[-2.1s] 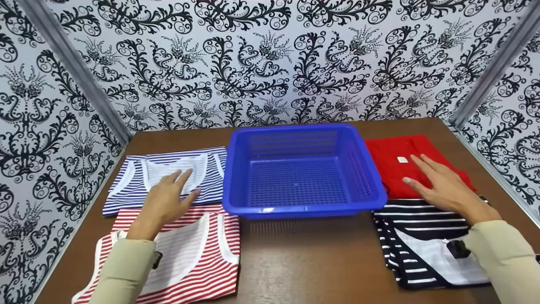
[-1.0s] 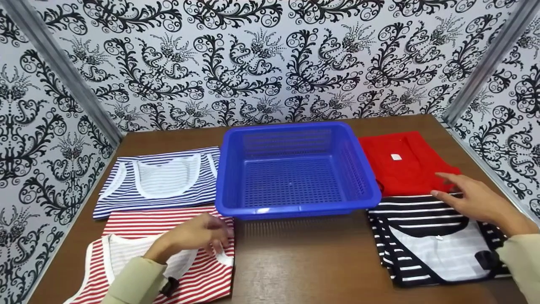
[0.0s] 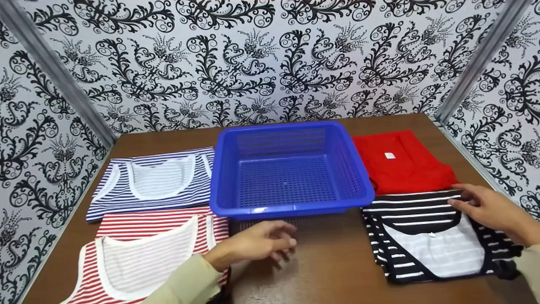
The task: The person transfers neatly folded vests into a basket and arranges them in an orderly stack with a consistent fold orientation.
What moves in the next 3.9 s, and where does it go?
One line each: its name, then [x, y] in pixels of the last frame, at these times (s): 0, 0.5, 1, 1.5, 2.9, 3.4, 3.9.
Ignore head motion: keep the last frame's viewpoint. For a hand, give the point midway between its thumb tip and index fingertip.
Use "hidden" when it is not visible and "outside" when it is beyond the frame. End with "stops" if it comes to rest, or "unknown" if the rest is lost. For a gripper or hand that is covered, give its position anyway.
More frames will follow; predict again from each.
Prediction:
left hand: [299, 241] [330, 236] [350, 232] [359, 229] [380, 224] [386, 223] [385, 226]
right hand: [450, 196] [459, 197] [467, 200] [472, 202] unknown

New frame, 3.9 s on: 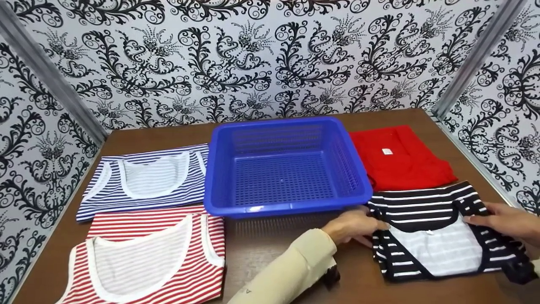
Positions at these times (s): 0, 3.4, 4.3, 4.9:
black and white striped vest: [433, 230] [444, 220] [396, 179] [346, 160]
left hand: [382, 223] [399, 211] [338, 168] [283, 151]

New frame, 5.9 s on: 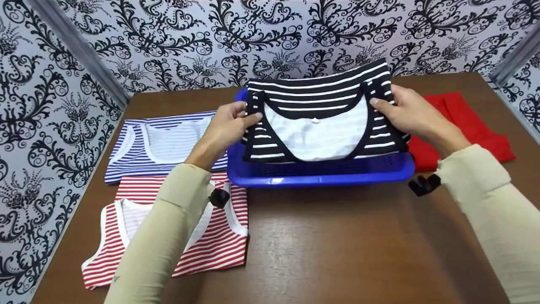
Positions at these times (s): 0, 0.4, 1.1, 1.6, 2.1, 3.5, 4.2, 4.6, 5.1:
black and white striped vest: [320, 117] [317, 120] [315, 127] [312, 131] [312, 134] [310, 141] [308, 146] stops
left hand: [263, 116] [263, 122] [260, 126] [260, 127] [262, 130] [264, 136] [263, 138] [263, 137] [266, 135]
right hand: [374, 100] [369, 108] [368, 117] [365, 115] [363, 119] [365, 133] [365, 133] stops

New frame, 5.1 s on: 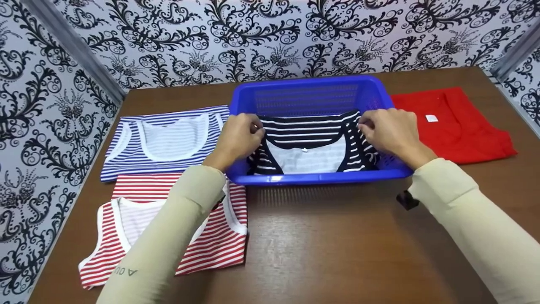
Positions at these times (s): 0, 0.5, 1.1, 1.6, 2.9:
left hand: [264, 132] [283, 129] [337, 155] [398, 199] [429, 171]
right hand: [363, 126] [366, 123] [385, 117] [426, 113] [481, 130]

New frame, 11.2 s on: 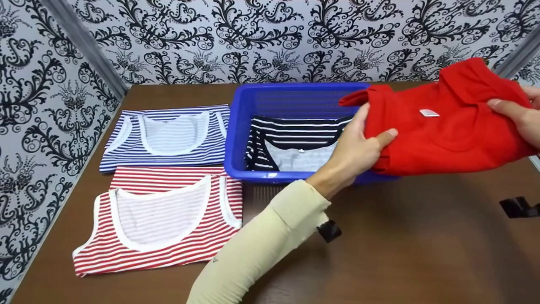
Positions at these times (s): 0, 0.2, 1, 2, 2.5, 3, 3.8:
solid red vest: [443, 127] [428, 123] [369, 116] [322, 120] [314, 125] stops
left hand: [389, 115] [374, 113] [316, 109] [274, 111] [268, 115] stops

